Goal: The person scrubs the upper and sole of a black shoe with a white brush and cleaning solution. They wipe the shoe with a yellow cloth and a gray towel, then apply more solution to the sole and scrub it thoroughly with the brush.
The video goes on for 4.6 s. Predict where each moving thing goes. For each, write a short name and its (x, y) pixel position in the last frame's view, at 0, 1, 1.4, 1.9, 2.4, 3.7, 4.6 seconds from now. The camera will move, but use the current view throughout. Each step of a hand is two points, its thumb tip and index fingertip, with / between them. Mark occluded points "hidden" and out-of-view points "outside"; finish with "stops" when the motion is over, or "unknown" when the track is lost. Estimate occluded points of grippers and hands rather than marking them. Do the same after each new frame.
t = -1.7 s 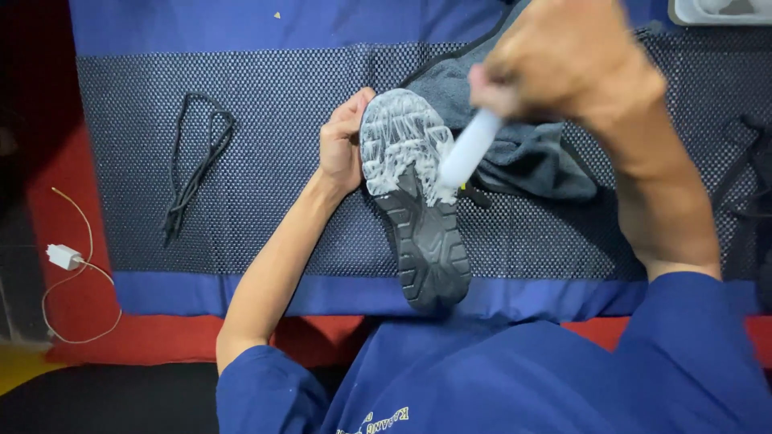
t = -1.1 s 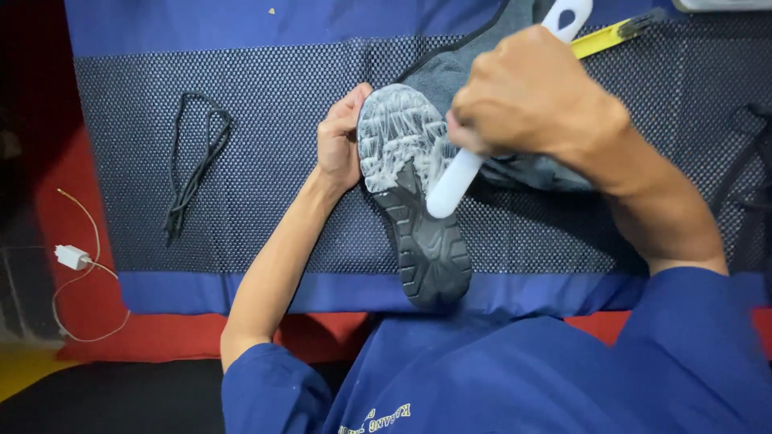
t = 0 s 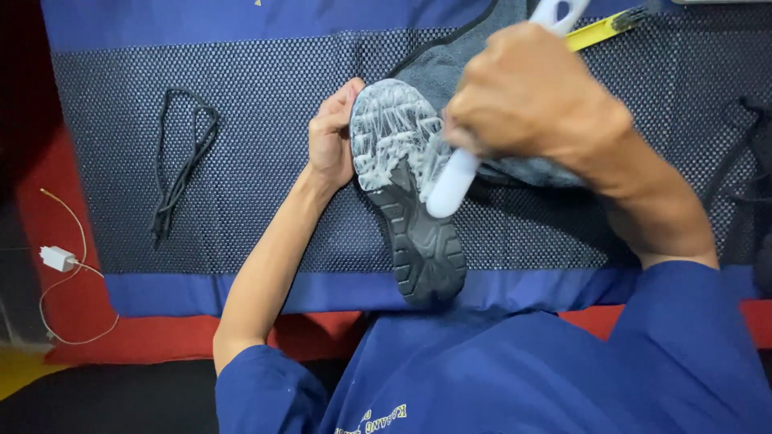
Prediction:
black shoe: (408, 190) (408, 193) (408, 190) (408, 191) (406, 191) (392, 198) (396, 206)
white brush: (507, 102) (511, 76) (503, 96) (502, 98) (500, 83) (477, 112) (470, 59)
left hand: (360, 119)/(349, 114) (365, 114)/(352, 116) (361, 118)/(352, 113) (362, 106)/(354, 113) (361, 119)/(350, 113) (365, 124)/(362, 116) (379, 133)/(376, 124)
right hand: (444, 124)/(490, 116) (459, 70)/(508, 73) (447, 97)/(502, 91) (458, 89)/(507, 87) (472, 67)/(510, 72) (429, 113)/(478, 111) (431, 39)/(476, 61)

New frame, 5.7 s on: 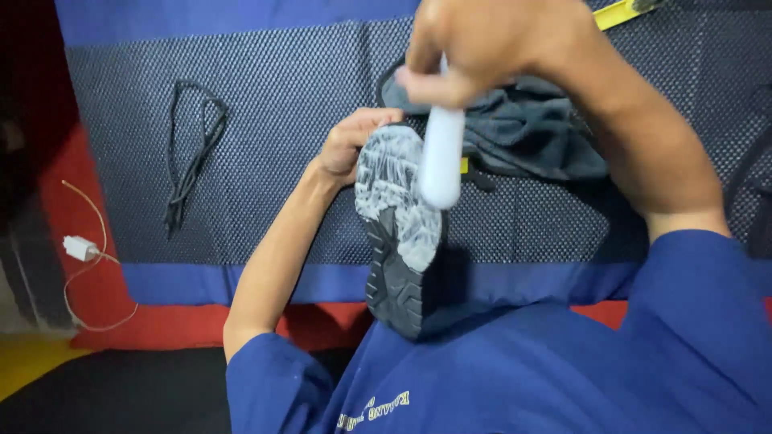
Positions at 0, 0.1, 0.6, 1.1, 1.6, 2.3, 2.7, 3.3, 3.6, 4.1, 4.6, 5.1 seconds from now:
black shoe: (399, 227) (399, 228) (399, 235) (396, 213) (396, 211) (396, 212) (398, 215) (398, 220) (399, 224) (399, 222) (402, 235) (401, 243)
white brush: (449, 96) (444, 79) (452, 94) (487, 146) (512, 148) (544, 157) (551, 124) (518, 117) (511, 126) (484, 169) (471, 123) (468, 127)
left hand: (388, 147)/(378, 139) (388, 139)/(381, 140) (387, 141)/(379, 150) (388, 122)/(368, 124) (385, 114)/(374, 127) (386, 122)/(374, 127) (385, 129)/(373, 131) (390, 130)/(381, 138) (390, 135)/(380, 140) (395, 129)/(373, 134) (406, 133)/(393, 151) (408, 148)/(392, 166)
right hand: (405, 80)/(451, 88) (408, 60)/(448, 67) (414, 76)/(452, 85) (418, 150)/(480, 151) (411, 166)/(489, 181) (426, 164)/(505, 203) (456, 113)/(531, 151) (448, 101)/(521, 128) (440, 112)/(515, 134) (408, 199)/(463, 194) (418, 109)/(482, 110) (416, 120)/(482, 119)

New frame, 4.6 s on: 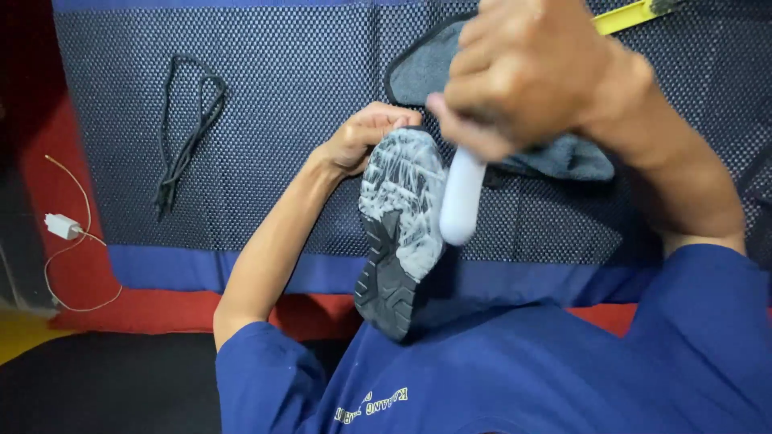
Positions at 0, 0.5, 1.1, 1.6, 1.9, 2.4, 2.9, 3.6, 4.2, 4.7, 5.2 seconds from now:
black shoe: (399, 229) (398, 237) (402, 237) (402, 239) (400, 239) (402, 237) (396, 235) (436, 223) stops
white brush: (476, 118) (473, 122) (476, 101) (486, 124) (481, 112) (474, 96) (475, 70) (564, 94) (554, 87) (563, 76) (552, 78)
left hand: (408, 125)/(394, 143) (410, 141)/(392, 158) (413, 135)/(397, 153) (417, 134)/(393, 151) (413, 140)/(441, 147) (412, 134)/(392, 153) (402, 128)/(385, 150) (472, 109)/(448, 131) (459, 110)/(441, 134) stops
right hand: (423, 101)/(488, 106) (419, 112)/(488, 115) (428, 87)/(482, 96) (424, 148)/(475, 142) (428, 129)/(472, 129) (424, 93)/(471, 93) (416, 56)/(474, 71) (518, 58)/(571, 85) (522, 56)/(561, 82) (532, 42)/(584, 76) (516, 52)/(544, 73)

